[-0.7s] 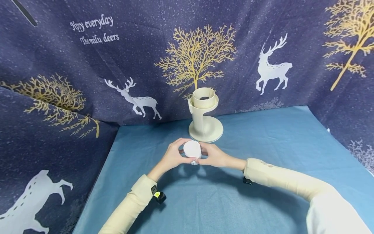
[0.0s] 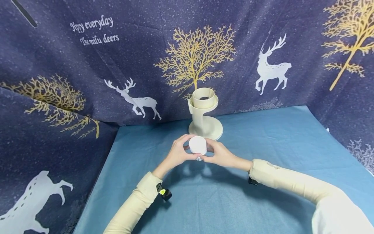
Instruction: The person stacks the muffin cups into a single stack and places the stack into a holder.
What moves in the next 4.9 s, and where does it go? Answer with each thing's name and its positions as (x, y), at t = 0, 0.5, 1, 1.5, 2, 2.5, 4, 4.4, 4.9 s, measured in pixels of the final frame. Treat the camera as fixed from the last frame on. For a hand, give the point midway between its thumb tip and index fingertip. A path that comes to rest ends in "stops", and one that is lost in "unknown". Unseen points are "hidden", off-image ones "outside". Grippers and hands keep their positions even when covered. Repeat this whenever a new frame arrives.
stack of white muffin cups: (198, 147) (201, 144) (204, 140) (204, 133) (204, 131) (203, 125) (203, 102) (203, 99) (203, 94)
left hand: (199, 146) (200, 144) (202, 140) (203, 131) (203, 128) (200, 122) (198, 99) (199, 95) (198, 90)
right hand: (199, 150) (202, 148) (205, 143) (205, 137) (206, 134) (205, 126) (206, 101) (207, 96) (208, 91)

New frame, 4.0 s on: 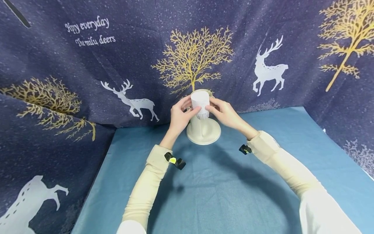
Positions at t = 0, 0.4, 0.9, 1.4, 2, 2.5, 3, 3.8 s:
stack of white muffin cups: (200, 103) (201, 101) (201, 96) (200, 93) (200, 87) (200, 85) (201, 88) (201, 92)
left hand: (196, 100) (197, 96) (196, 91) (195, 87) (196, 83) (196, 81) (197, 85) (197, 91)
right hand: (204, 102) (205, 97) (205, 92) (205, 89) (205, 84) (205, 82) (205, 86) (205, 92)

